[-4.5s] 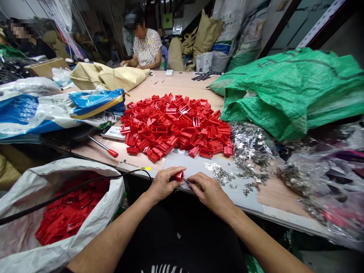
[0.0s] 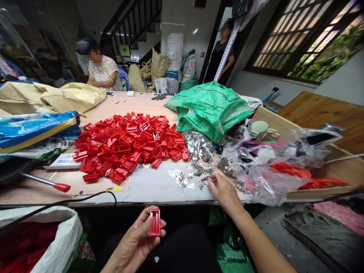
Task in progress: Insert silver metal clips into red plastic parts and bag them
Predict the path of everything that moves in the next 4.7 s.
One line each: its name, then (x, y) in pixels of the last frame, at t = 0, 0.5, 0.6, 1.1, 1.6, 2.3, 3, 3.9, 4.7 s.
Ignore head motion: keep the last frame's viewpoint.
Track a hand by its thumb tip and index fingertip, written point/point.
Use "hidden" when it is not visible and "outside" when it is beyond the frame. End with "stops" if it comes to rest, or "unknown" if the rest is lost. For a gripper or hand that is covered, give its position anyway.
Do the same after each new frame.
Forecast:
red plastic part: (155, 222) (155, 221) (158, 219) (160, 210) (157, 213) (157, 215) (158, 213) (161, 218) (157, 213)
small thin screwdriver tool: (212, 178) (213, 177) (207, 179) (176, 201) (169, 208) (170, 209) (177, 205) (176, 202) (177, 207)
left hand: (156, 215)/(155, 207) (157, 218)/(154, 203) (159, 217)/(155, 204) (162, 216)/(158, 203) (160, 217)/(160, 203) (160, 219)/(158, 205) (158, 217)/(160, 205) (163, 221)/(162, 211) (159, 218)/(151, 206)
right hand: (208, 180)/(208, 179) (210, 178)/(207, 177) (205, 180)/(202, 178) (171, 202)/(170, 201) (168, 208)/(163, 208) (167, 210)/(163, 213) (166, 206)/(170, 212) (163, 211)/(171, 209) (169, 221)/(167, 208)

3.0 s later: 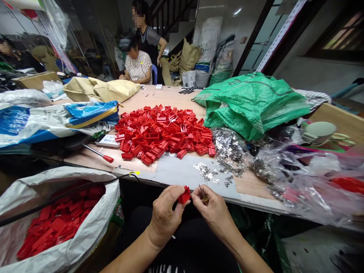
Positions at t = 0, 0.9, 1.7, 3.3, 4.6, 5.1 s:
red plastic part: (185, 196) (186, 201) (182, 198) (165, 161) stops
small thin screwdriver tool: (202, 195) (202, 192) (202, 196) hidden (197, 162) (193, 164)
small clear bag of silver clips: (263, 170) (263, 170) (263, 170) (270, 166) (178, 179) (177, 180)
left hand: (185, 200)/(189, 189) (189, 205)/(190, 195) (185, 201)/(177, 190) unknown
right hand: (192, 193)/(195, 200) (189, 196)/(196, 197) (195, 205)/(191, 196) (280, 154)/(274, 156) (187, 166)/(191, 165) (186, 167)/(188, 171)

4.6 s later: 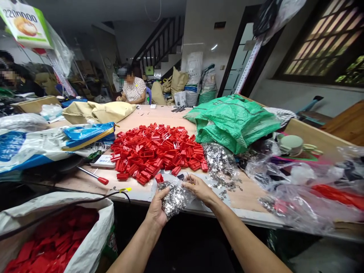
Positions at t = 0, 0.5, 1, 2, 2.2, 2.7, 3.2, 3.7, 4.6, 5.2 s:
small thin screwdriver tool: (189, 178) (186, 181) (185, 181) (185, 183) (186, 184) (185, 182) (185, 182) (189, 179) (190, 171) (215, 156)
small clear bag of silver clips: (173, 197) (172, 198) (172, 199) (172, 199) (171, 199) (170, 198) (170, 198) (174, 200) (174, 199) (201, 176)
left hand: (171, 187)/(169, 180) (171, 188)/(165, 180) (170, 188)/(166, 181) (170, 190)/(165, 182) (169, 190)/(165, 182) (168, 189)/(162, 180) (167, 188)/(164, 180) (169, 192)/(163, 182) (162, 189)/(167, 182) (164, 191)/(166, 181)
right hand: (180, 183)/(184, 182) (180, 184)/(182, 188) (180, 185)/(182, 189) (181, 186)/(183, 191) (181, 187)/(180, 189) (180, 189)/(180, 189) (180, 187)/(181, 186) (184, 185)/(183, 184) (178, 176)/(179, 177) (203, 157)/(201, 158)

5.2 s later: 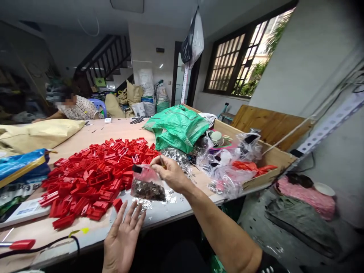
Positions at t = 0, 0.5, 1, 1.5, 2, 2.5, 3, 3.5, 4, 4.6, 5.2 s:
red plastic part: (118, 204) (118, 204) (118, 204) (118, 204) (118, 204) (118, 204) (120, 209) (135, 223) (138, 227) (138, 227) (130, 220)
small thin screwdriver tool: (163, 162) (227, 162) (231, 165) (195, 187) (153, 213) (152, 210) (151, 206) (156, 206) (158, 211) (158, 209) (149, 212)
small clear bag of silver clips: (148, 186) (213, 174) (201, 171) stops
left hand: (123, 214)/(126, 201) (120, 223)/(125, 211) (155, 245)/(152, 221) (161, 239)/(155, 213) (153, 242)/(150, 221) (120, 207)/(113, 192) (122, 208)/(118, 197) (142, 224)/(134, 218) (146, 229)/(140, 213) (145, 231)/(141, 216) (136, 224)/(136, 209)
right hand: (152, 165)/(152, 167) (216, 160)/(218, 162) (224, 165)/(225, 165) (190, 186)/(189, 184) (153, 214)/(149, 214) (152, 214)/(151, 217) (152, 208)/(150, 211) (145, 211)/(148, 212) (146, 215)/(148, 212) (148, 213)/(149, 212) (148, 215)/(143, 213)

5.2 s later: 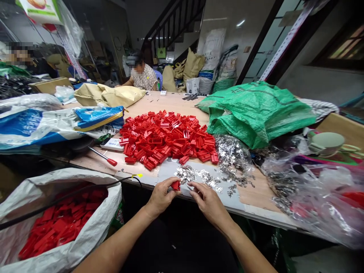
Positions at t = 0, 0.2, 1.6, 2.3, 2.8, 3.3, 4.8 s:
red plastic part: (176, 186) (175, 186) (175, 188) (174, 198) (161, 209) hidden hidden
red plastic part: (184, 160) (184, 160) (184, 160) (184, 160) (184, 160) (184, 160) (180, 182)
small thin screwdriver tool: (193, 189) (184, 192) (185, 189) hidden hidden hidden (223, 190)
left hand: (180, 191)/(182, 180) (179, 191)/(183, 181) (180, 192)/(181, 182) (171, 191)/(174, 192) (163, 206)/(160, 209) (106, 216)/(111, 198) (177, 180)/(179, 171)
right hand: (192, 191)/(187, 186) (188, 192)/(185, 193) (188, 190)/(183, 190) (181, 201)/(174, 191) (195, 196)/(188, 196) (214, 189)/(214, 189) (216, 187)/(214, 186)

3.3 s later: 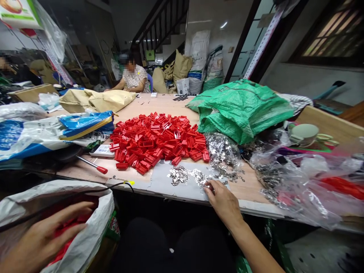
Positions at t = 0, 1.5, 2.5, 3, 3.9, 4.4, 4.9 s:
red plastic part: (177, 161) (172, 184) (174, 202) (175, 205) (169, 201) (166, 197) (166, 195)
small thin screwdriver tool: hidden (215, 188) (191, 205) (201, 198) (192, 183) (191, 182) (194, 180)
left hand: (96, 228)/(101, 208) (168, 182)/(171, 173) (177, 207)/(176, 192) (179, 209)/(177, 199) (175, 205)/(169, 195) (171, 202)/(165, 189) (170, 200)/(164, 187)
right hand: (207, 187)/(207, 187) (207, 185)/(206, 185) (186, 205)/(183, 206) (189, 201)/(187, 201) (189, 184)/(191, 185) (189, 183)/(189, 184) (191, 181)/(191, 182)

